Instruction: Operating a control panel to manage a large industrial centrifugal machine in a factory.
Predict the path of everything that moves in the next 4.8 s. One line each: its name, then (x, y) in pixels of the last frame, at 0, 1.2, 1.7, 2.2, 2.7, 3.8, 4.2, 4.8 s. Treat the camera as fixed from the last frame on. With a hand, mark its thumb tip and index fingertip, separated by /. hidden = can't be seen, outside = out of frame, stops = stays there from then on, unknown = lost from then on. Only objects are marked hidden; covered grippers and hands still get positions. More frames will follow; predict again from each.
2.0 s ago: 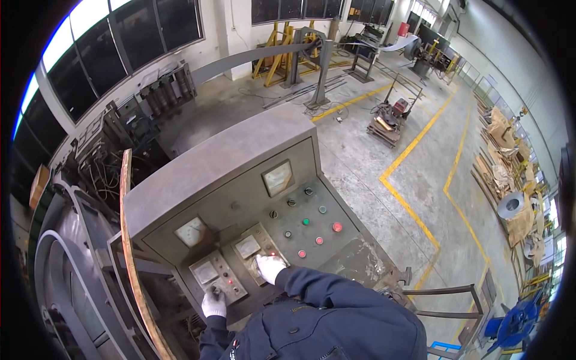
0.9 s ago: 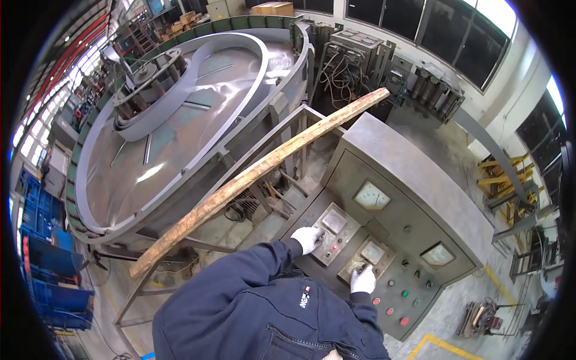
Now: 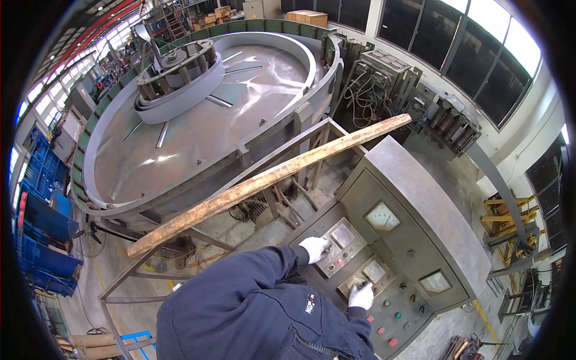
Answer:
left hand: (326, 253)/(327, 248) (313, 245)/(314, 232) (229, 195)/(217, 184) (228, 197)/(219, 191) stops

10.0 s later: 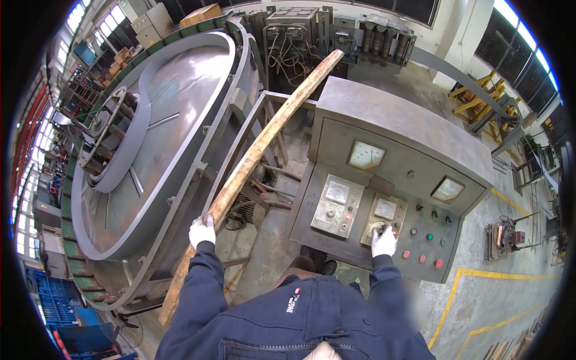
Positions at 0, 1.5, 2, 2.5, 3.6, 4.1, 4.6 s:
left hand: (209, 216)/(200, 217) (211, 216)/(207, 221) (213, 213)/(202, 209) (299, 214)/(296, 206) (333, 221)/(332, 214) stops

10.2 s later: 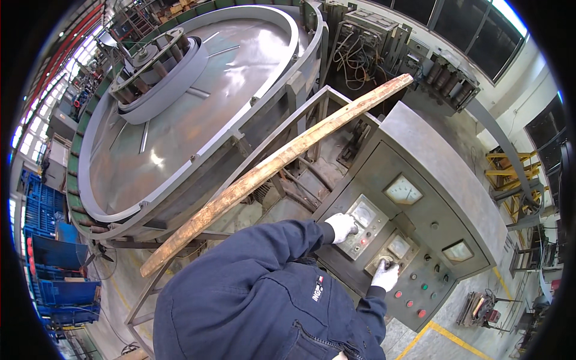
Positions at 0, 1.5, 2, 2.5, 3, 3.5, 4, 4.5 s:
left hand: (348, 233)/(352, 232) (348, 236)/(349, 232) (346, 232)/(347, 231) (346, 235)/(351, 229) (343, 235)/(344, 222) (348, 235)/(348, 230) stops

